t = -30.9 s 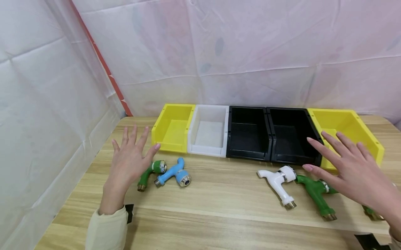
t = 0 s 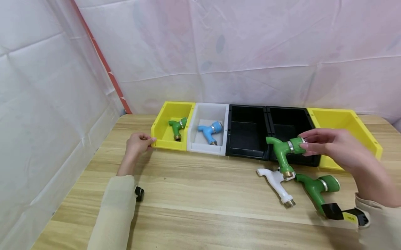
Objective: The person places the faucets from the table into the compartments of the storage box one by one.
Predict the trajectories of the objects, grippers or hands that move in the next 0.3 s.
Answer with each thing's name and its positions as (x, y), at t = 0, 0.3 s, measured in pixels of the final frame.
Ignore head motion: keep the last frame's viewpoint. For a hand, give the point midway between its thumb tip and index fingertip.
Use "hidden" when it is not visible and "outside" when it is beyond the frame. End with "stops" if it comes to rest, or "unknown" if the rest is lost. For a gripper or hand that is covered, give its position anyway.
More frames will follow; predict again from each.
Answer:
large green faucet: (284, 151) (277, 147)
right hand: (311, 141) (303, 136)

